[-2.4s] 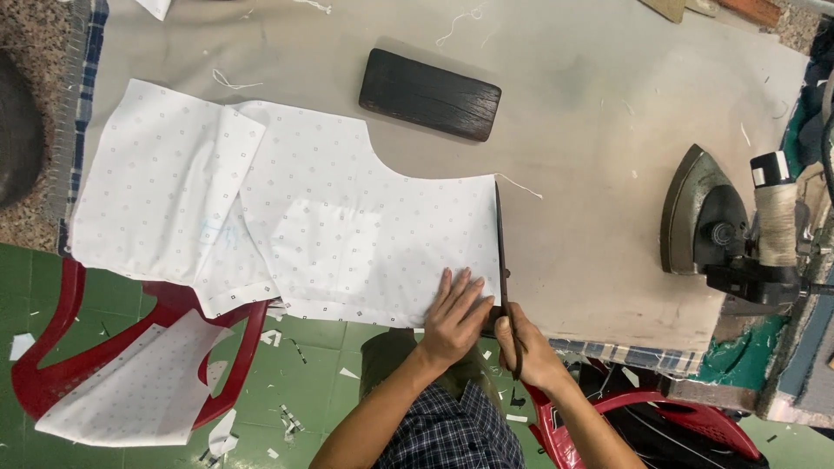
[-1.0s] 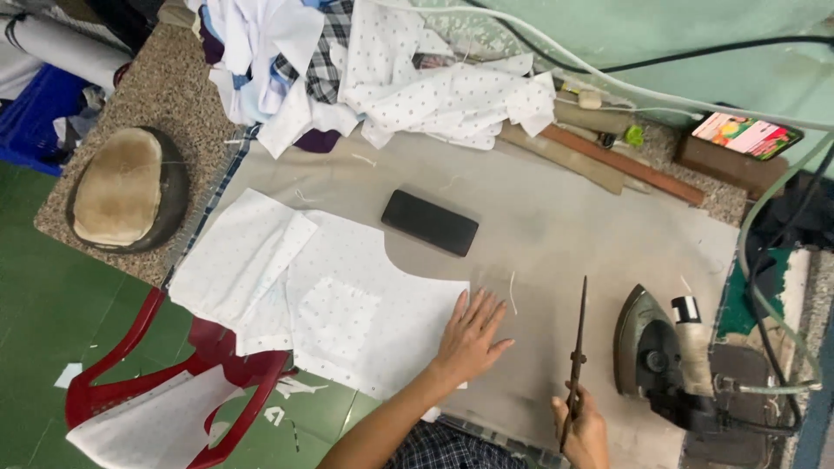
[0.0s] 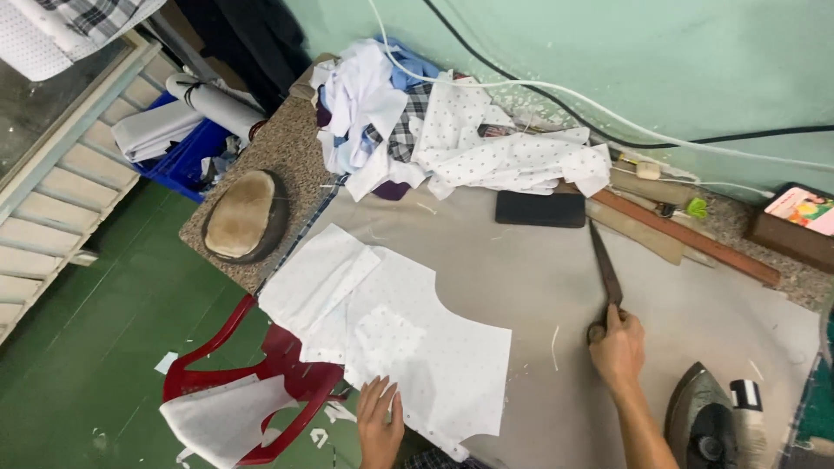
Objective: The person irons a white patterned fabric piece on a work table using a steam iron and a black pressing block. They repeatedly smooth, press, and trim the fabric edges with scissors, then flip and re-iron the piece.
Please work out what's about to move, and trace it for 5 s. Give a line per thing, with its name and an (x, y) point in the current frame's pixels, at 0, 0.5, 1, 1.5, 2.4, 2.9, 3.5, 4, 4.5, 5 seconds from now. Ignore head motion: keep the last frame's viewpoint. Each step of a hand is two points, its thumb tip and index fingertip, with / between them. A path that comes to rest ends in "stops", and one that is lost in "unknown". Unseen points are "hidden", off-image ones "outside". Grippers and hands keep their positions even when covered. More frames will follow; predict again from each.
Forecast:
white patterned shirt panel with pocket: (384, 332) (384, 331) (445, 375) (435, 364) (425, 358) stops
black pressing block: (540, 208) (540, 208) (540, 208) (540, 208) (540, 208) (545, 212) (505, 277) (460, 363) (334, 289) (334, 289)
steam iron: (710, 423) (710, 423) (710, 423) (710, 423) (710, 423) (710, 423) (710, 423) (718, 457) (468, 362) (457, 385)
left hand: (401, 397)/(399, 384) (378, 360)/(374, 340) (392, 339)/(379, 306) (396, 327)/(384, 293) (414, 333)/(405, 298) (548, 245)/(543, 212) (509, 300)/(507, 274) (459, 387)/(466, 360) (443, 405)/(429, 422) outside/(608, 432)
right hand: (601, 330)/(614, 306) (451, 406)/(470, 371) outside (511, 423)/(540, 395) (530, 421)/(558, 395) (609, 396)/(639, 373) outside (707, 425)/(728, 434) (436, 360)/(450, 335) (422, 390)/(441, 373)

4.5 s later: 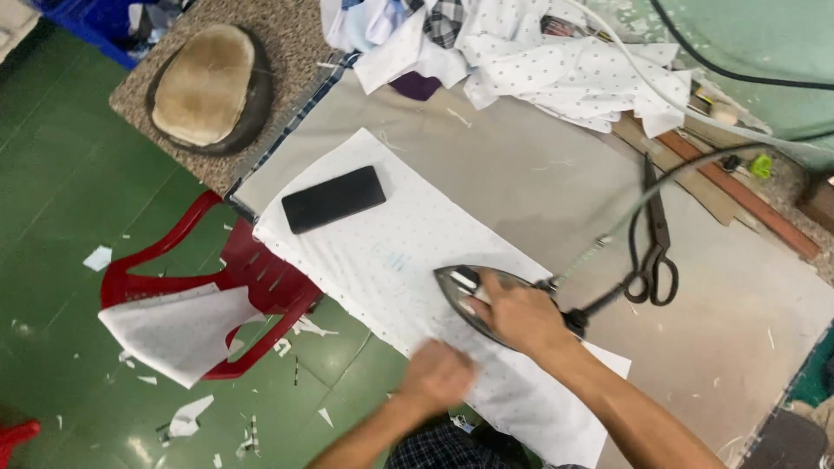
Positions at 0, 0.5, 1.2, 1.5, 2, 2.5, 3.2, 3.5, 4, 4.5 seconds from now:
black pressing block: (334, 199) (334, 199) (334, 199) (334, 199) (334, 199) (334, 199) (334, 199) (334, 199) (335, 203) (486, 313)
steam iron: (502, 306) (481, 327) (469, 311) (454, 297) (506, 310) (539, 331) (532, 329) (612, 393) (749, 425) (735, 418)
left hand: (471, 351)/(452, 365) (639, 423)/(616, 379) (652, 429)/(627, 382) (485, 378)/(485, 355) (647, 428)/(617, 378) (643, 429)/(624, 386) (642, 440)/(619, 396) (591, 465)/(582, 447) (408, 202)/(374, 169) (518, 354)/(545, 326)
right hand: (469, 302)/(483, 274) (446, 331)/(465, 314) (436, 315)/(461, 298) (419, 299)/(445, 281) (470, 293)/(499, 286) (503, 322)/(533, 315) (502, 315)/(533, 314) (590, 391)/(617, 391) outside/(806, 442) (735, 393)/(775, 417)

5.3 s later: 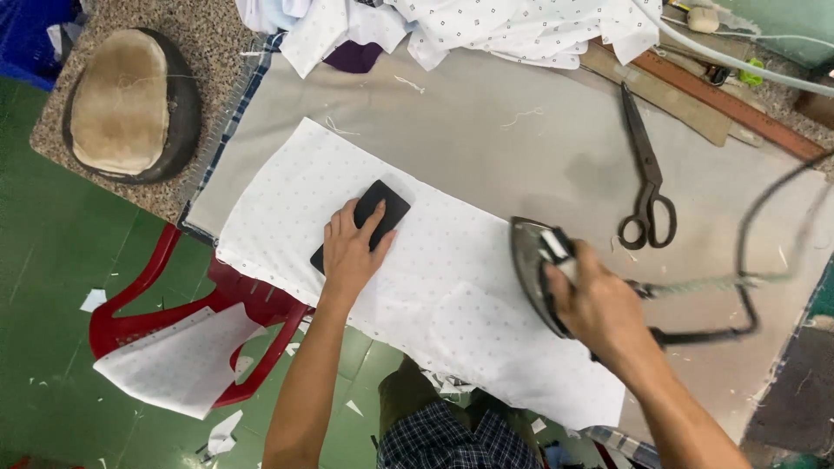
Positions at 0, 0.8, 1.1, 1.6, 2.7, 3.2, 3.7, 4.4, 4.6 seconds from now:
black pressing block: (361, 228) (397, 257) (448, 276) (533, 312) (323, 238) (317, 236) (331, 245) (542, 288) (581, 253)
steam iron: (563, 284) (519, 314) (563, 334) (630, 366) (495, 314) (448, 327) (473, 272) (669, 335) (700, 330)
left hand: (393, 232)/(383, 206) (414, 281)/(431, 247) (455, 305)/(478, 279) (536, 348)/(562, 318) (355, 252)/(333, 217) (352, 251)/(332, 216) (362, 262)/(354, 228) (532, 311)/(561, 290) (568, 279)/(599, 257)
right hand: (545, 274)/(569, 253) (499, 296)/(524, 302) (552, 315)/(577, 325) (639, 346)/(659, 358) (465, 308)/(492, 287) (412, 319)/(441, 314) (448, 245)/(474, 256) (681, 313)/(700, 324) (726, 306)/(741, 317)

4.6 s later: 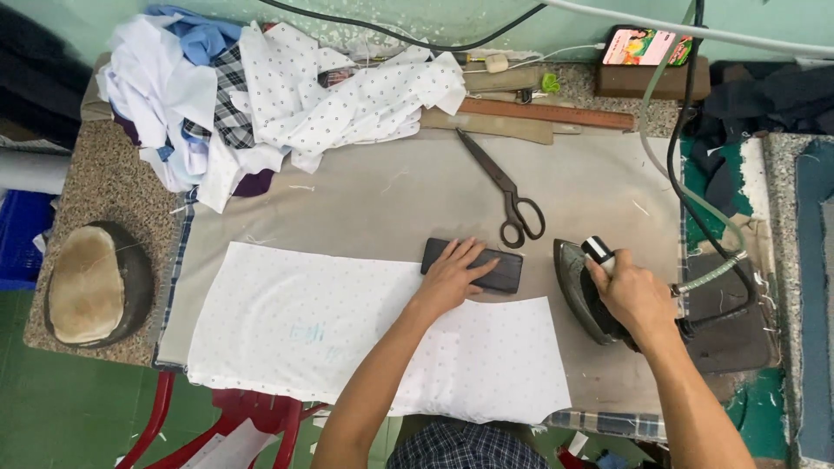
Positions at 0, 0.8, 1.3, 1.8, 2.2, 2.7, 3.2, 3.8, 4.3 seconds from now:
white patterned shirt panel with pocket: (371, 336) (371, 336) (390, 311) (383, 330) (449, 356) (487, 341) (379, 415) (369, 332) (379, 333)
black pressing block: (472, 266) (483, 199) stops
steam iron: (603, 290) (622, 260) stops
left hand: (481, 289)/(496, 262) (383, 342)/(370, 313) (194, 390)/(188, 388) (237, 364)/(235, 358) (413, 395)/(375, 347) (236, 315)/(225, 304) (165, 367)/(172, 353) (361, 325)/(349, 292) (321, 320)/(309, 291)
right hand: (591, 265)/(616, 268) (549, 265)/(563, 242) (410, 336)/(408, 317) (386, 357)/(383, 339) (438, 382)/(394, 361) (678, 432)/(689, 422) (562, 435)/(554, 444) (497, 328)/(519, 308) (443, 327)/(455, 302)

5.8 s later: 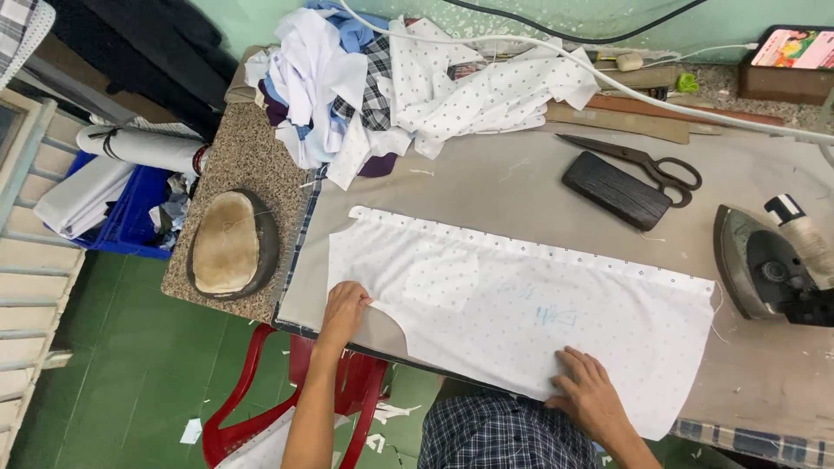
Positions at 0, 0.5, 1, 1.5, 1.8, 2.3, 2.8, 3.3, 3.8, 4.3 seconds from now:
white patterned shirt panel with pocket: (521, 313) (520, 288) (520, 282) (520, 282) (520, 282) (516, 311) (514, 308) (514, 315) (539, 320) (466, 316)
left hand: (371, 300)/(365, 301) (385, 254)/(385, 246) (427, 303)/(412, 268) (434, 298)/(410, 255) (428, 305)/(407, 265) (384, 357)/(377, 345) (422, 327)/(403, 331) (424, 325)/(413, 307) (462, 309)/(438, 278) (376, 313)/(355, 281)
right hand: (545, 404)/(554, 383) (588, 318)/(593, 305) (571, 338)/(580, 308) (572, 328)/(583, 297) (571, 338)/(580, 305) (585, 433)/(589, 415) (582, 379)/(596, 347) (587, 377)/(607, 343) (629, 403)/(656, 371) (534, 386)/(549, 353)

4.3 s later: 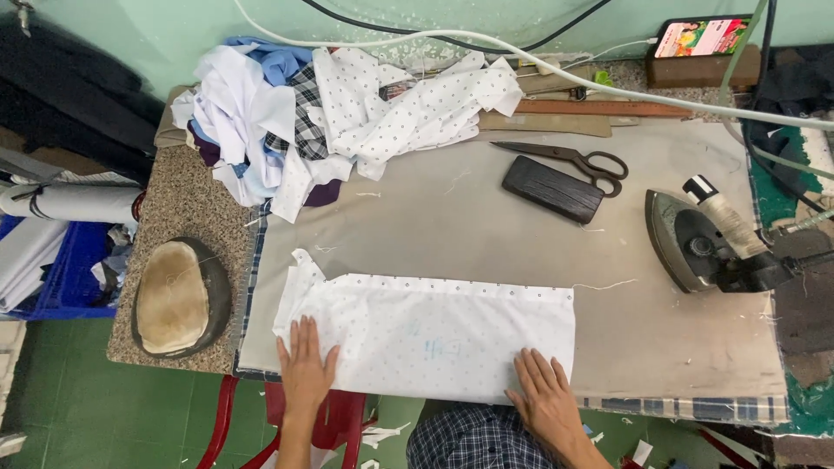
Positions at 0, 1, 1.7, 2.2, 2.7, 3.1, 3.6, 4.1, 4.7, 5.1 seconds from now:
black pressing block: (553, 190) (553, 190) (553, 190) (553, 190) (553, 190) (556, 194) (528, 270) (389, 309) (336, 288) (341, 291)
steam iron: (704, 244) (704, 244) (704, 244) (704, 244) (704, 244) (706, 242) (707, 241) (596, 268) (498, 230) (529, 232)
left hand: (341, 347)/(314, 317) (381, 300)/(368, 276) (344, 290)/(316, 270) (413, 315)/(392, 285) (484, 277)/(462, 244) (578, 225)/(564, 195) (542, 291)/(530, 260) (408, 319)/(395, 296) (378, 296)/(357, 279) (577, 305)/(532, 288)
right hand: (506, 393)/(516, 357) (533, 327)/(539, 297) (535, 326)/(543, 298) (495, 345)/(494, 315) (657, 315)/(670, 297) (706, 231)/(728, 203) (694, 215)/(710, 216) (569, 256)/(598, 242) (475, 226)/(486, 207) (506, 228)/(520, 213)

